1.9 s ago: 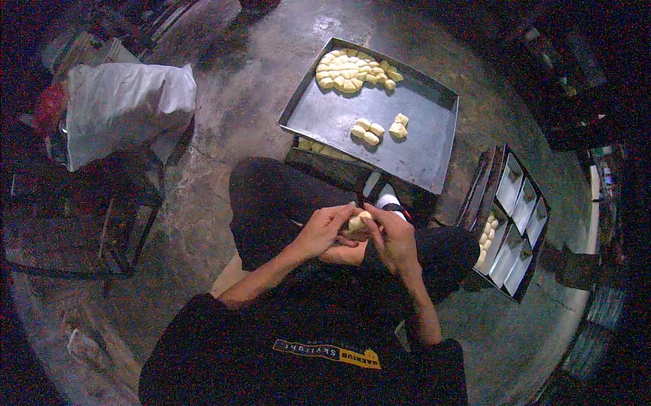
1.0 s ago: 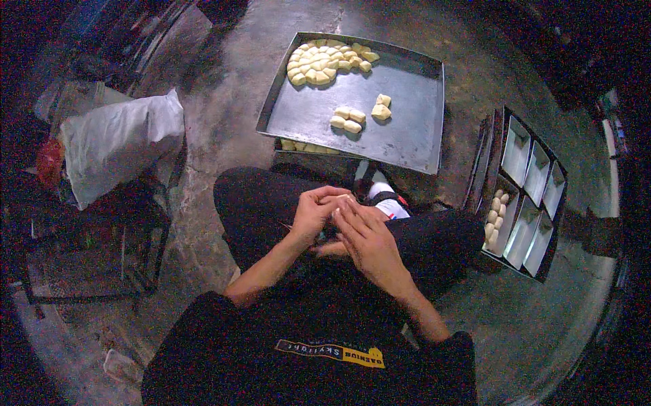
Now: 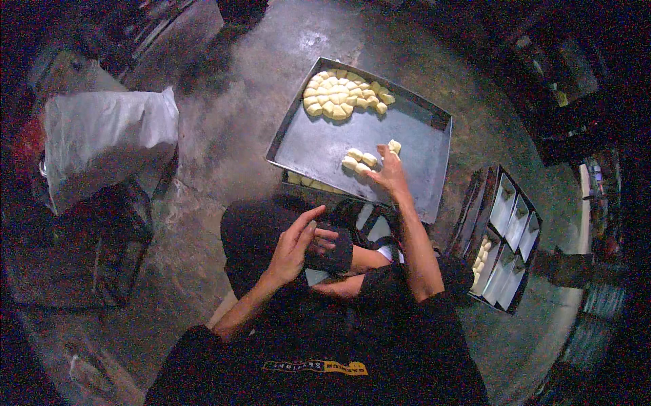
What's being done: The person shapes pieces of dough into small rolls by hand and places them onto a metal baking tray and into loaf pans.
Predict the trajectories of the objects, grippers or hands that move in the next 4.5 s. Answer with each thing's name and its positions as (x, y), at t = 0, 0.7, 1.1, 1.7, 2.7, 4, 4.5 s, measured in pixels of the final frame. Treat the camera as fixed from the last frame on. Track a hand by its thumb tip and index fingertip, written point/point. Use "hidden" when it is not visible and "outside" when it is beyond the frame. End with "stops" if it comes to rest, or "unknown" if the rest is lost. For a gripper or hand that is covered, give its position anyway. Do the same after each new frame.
small dough piece: (388, 158) (385, 157) (380, 193) (302, 152) stops
small dough piece: (394, 147) (392, 149) (404, 194) (408, 235) (383, 264) (388, 166) (385, 167)
left hand: (314, 223)/(322, 209) (337, 239)/(344, 226) (387, 214)/(382, 185) (361, 187)/(357, 189) (375, 249)/(377, 247) (333, 226)/(325, 196) (282, 229)/(288, 208)
right hand: (365, 169)/(379, 148) (386, 151)/(392, 141) (401, 190)/(403, 173) (399, 238)/(408, 227) (385, 264)/(388, 248) (387, 163)/(390, 156) (340, 152)/(335, 143)

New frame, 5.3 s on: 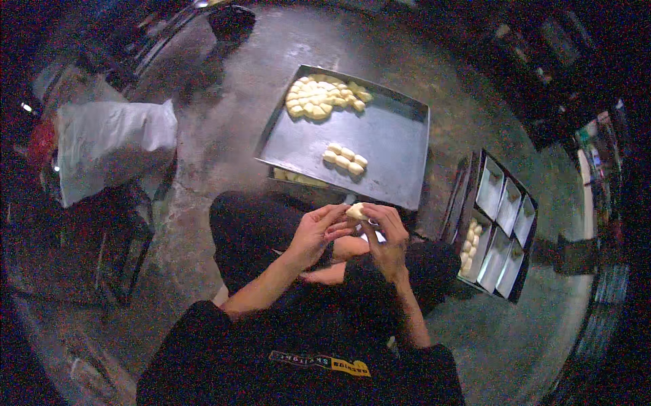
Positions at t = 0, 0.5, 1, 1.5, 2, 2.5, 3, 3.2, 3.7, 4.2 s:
small dough piece: (356, 212) (354, 245) (357, 245) (333, 252) (316, 239) (324, 253) (339, 201) (371, 173) (365, 174) (365, 174)
left hand: (338, 209)/(347, 209) (353, 228)/(355, 231) (345, 231)/(355, 241) (337, 261)/(339, 243) (306, 228)/(322, 231) (330, 252)/(331, 237) (323, 218)/(318, 196) (313, 206)/(313, 188) (293, 214)/(306, 203) (281, 202)/(296, 196)
right hand: (366, 225)/(366, 209) (368, 249)/(371, 239) (362, 257)/(366, 247) (346, 252)/(345, 248) (325, 246)/(325, 231) (334, 250)/(335, 238) (343, 204)/(341, 190) (371, 175)/(375, 167) (365, 148)/(370, 145) (354, 117)/(360, 113)

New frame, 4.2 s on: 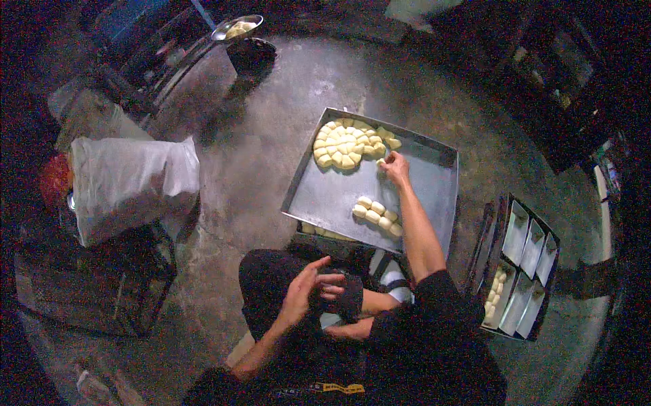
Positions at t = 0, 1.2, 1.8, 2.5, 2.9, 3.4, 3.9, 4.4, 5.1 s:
small dough piece: (382, 162) (378, 327) (368, 336) (402, 224) (398, 221) hidden hidden hidden hidden
bunch of shaped dough rolls: (377, 216) (377, 216) (377, 216) (377, 216) (376, 216) (367, 204) (519, 267) (518, 281) (515, 301)
left hand: (314, 270)/(327, 260) (372, 311)/(374, 307) (372, 335)/(374, 314) (364, 267)/(358, 248) (330, 270)/(335, 258) (331, 269)/(337, 257) (362, 286)/(367, 272) (370, 287)/(374, 271) (284, 276)/(304, 264)
right hand: (380, 164)/(385, 159) (382, 324)/(384, 308) (372, 334)/(366, 321) (397, 227)/(397, 220) (393, 222)/(398, 211) (362, 210)/(359, 197) (519, 249)/(522, 243) (515, 279)/(530, 266) (421, 202)/(425, 182)

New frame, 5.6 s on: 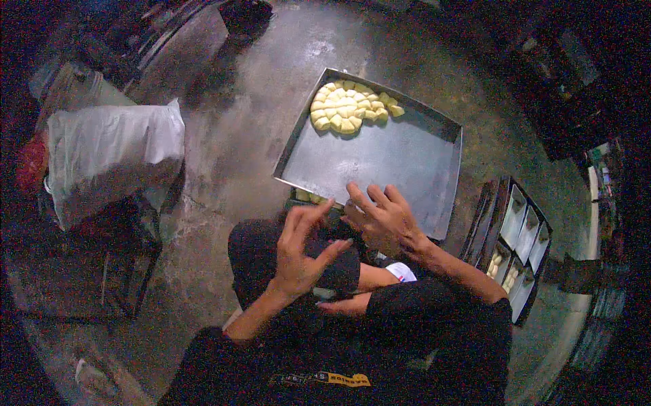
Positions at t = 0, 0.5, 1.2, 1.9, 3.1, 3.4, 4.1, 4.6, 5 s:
small dough piece: (396, 111) (396, 111) (396, 111) (395, 111) (377, 300) (375, 298) (367, 294) (357, 193) (353, 180)
left hand: (344, 246)/(333, 205) (379, 253)/(376, 241) (374, 236)/(374, 242) (319, 209)/(321, 196) (382, 296)/(384, 284) (371, 284)/(373, 276) (369, 286)/(371, 275) (347, 190)/(346, 173) (337, 185)/(340, 172)
right hand: (356, 222)/(352, 204) (376, 269)/(368, 248) (377, 271)/(367, 248) (401, 116)/(405, 114) (386, 293)/(388, 283) (387, 300)/(386, 286) (366, 301)/(374, 271) (363, 204)/(362, 188) (345, 151)/(348, 143)

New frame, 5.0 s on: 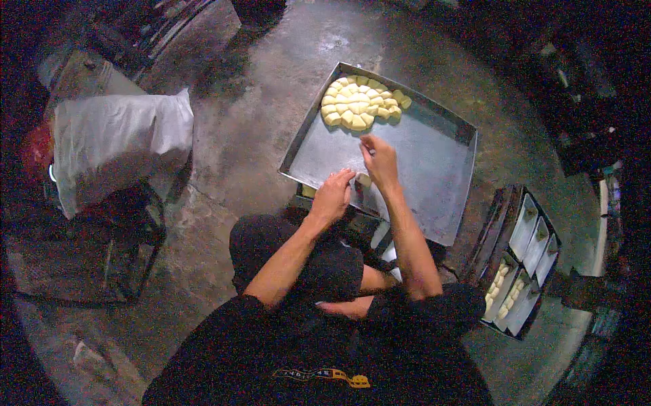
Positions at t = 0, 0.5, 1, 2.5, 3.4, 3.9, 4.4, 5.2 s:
small dough piece: (358, 124) (348, 123) (377, 264) hidden (370, 166) (374, 173) stops
left hand: (347, 183)/(351, 170) (326, 158)/(329, 156) (373, 244)/(377, 243) (351, 278)/(356, 269) (262, 284)/(280, 258) (198, 313)/(200, 294) (233, 286)/(236, 277) (165, 307)/(163, 296)
right hand: (358, 149)/(362, 141) (340, 134)/(347, 126) (379, 272)/(383, 264) (354, 320)/(346, 305) (361, 175)/(367, 159) (417, 163)/(426, 143) (510, 272)/(512, 254) (471, 278)/(474, 257)

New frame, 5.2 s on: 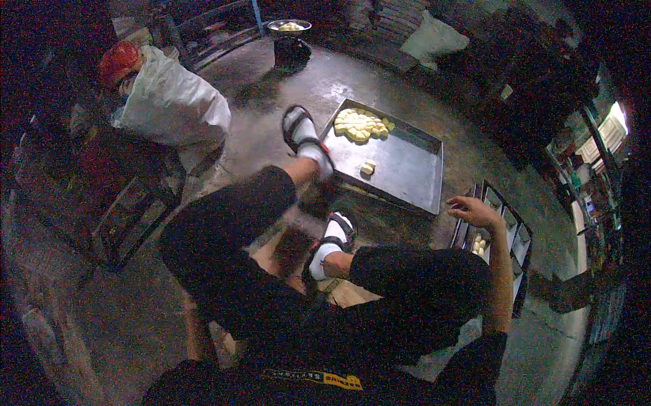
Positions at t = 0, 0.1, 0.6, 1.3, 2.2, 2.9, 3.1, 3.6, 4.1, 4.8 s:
left hand: (170, 246)/(170, 238) (164, 242)/(164, 233) (286, 154)/(288, 151) (327, 202)/(324, 187) (264, 111)/(269, 116) (236, 128)/(224, 125) (268, 88)/(262, 74) (335, 139)/(344, 137) (355, 122)/(358, 119) (380, 136)/(389, 132)
right hand: (451, 214)/(449, 204) (452, 219)/(450, 209) (436, 222)/(437, 217) (356, 194)/(370, 196) (364, 196)/(378, 200) (409, 128)/(403, 131) (398, 135)/(393, 139) (362, 177)/(362, 169) (357, 171)/(362, 154) (401, 137)/(405, 139)

